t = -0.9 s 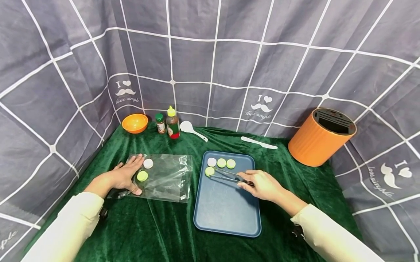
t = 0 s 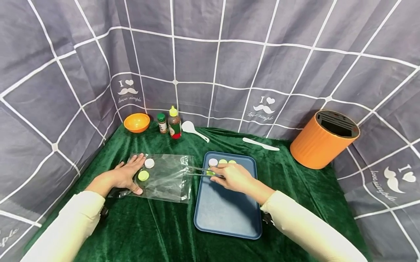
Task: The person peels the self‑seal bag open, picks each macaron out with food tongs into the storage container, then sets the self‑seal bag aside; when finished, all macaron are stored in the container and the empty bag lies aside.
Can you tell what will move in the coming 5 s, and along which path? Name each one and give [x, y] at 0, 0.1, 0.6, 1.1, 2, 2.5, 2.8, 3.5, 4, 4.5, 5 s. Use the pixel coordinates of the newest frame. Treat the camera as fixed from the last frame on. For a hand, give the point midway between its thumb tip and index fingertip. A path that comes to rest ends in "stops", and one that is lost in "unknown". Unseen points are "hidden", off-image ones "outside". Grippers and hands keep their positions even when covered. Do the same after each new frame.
metal food tongs: [205, 172] [202, 171] [183, 168] [172, 168] [173, 167] [184, 168] [194, 168] [231, 170] [243, 176] [242, 179] [242, 179]
pale lilac macaron: [150, 163] [150, 163] [150, 163] [150, 163] [151, 162] [162, 163] [174, 165] [208, 164] [222, 170] stops
right hand: [213, 176] [208, 174] [190, 171] [178, 169] [177, 168] [188, 170] [201, 171] [236, 173] [249, 179] [249, 182] [249, 183]

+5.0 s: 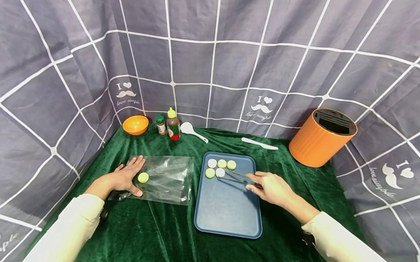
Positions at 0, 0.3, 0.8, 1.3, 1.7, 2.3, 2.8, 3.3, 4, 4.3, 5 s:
metal food tongs: [241, 179] [238, 176] [209, 176] [196, 178] [184, 178] [167, 178] [165, 178] [166, 179] [180, 175] [196, 172] [209, 172]
right hand: [248, 182] [243, 179] [219, 181] [203, 181] [189, 182] [173, 181] [171, 180] [172, 182] [186, 177] [201, 174] [217, 175]

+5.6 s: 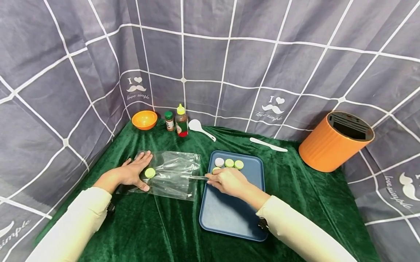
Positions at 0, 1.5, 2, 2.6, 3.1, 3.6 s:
metal food tongs: [202, 178] [176, 175] [199, 173] [242, 174] [260, 181] [261, 183]
green macaron: [150, 172] [153, 172] [176, 168] [219, 167] [238, 172] [237, 173]
right hand: [209, 180] [184, 178] [207, 176] [250, 178] [267, 185] [267, 188]

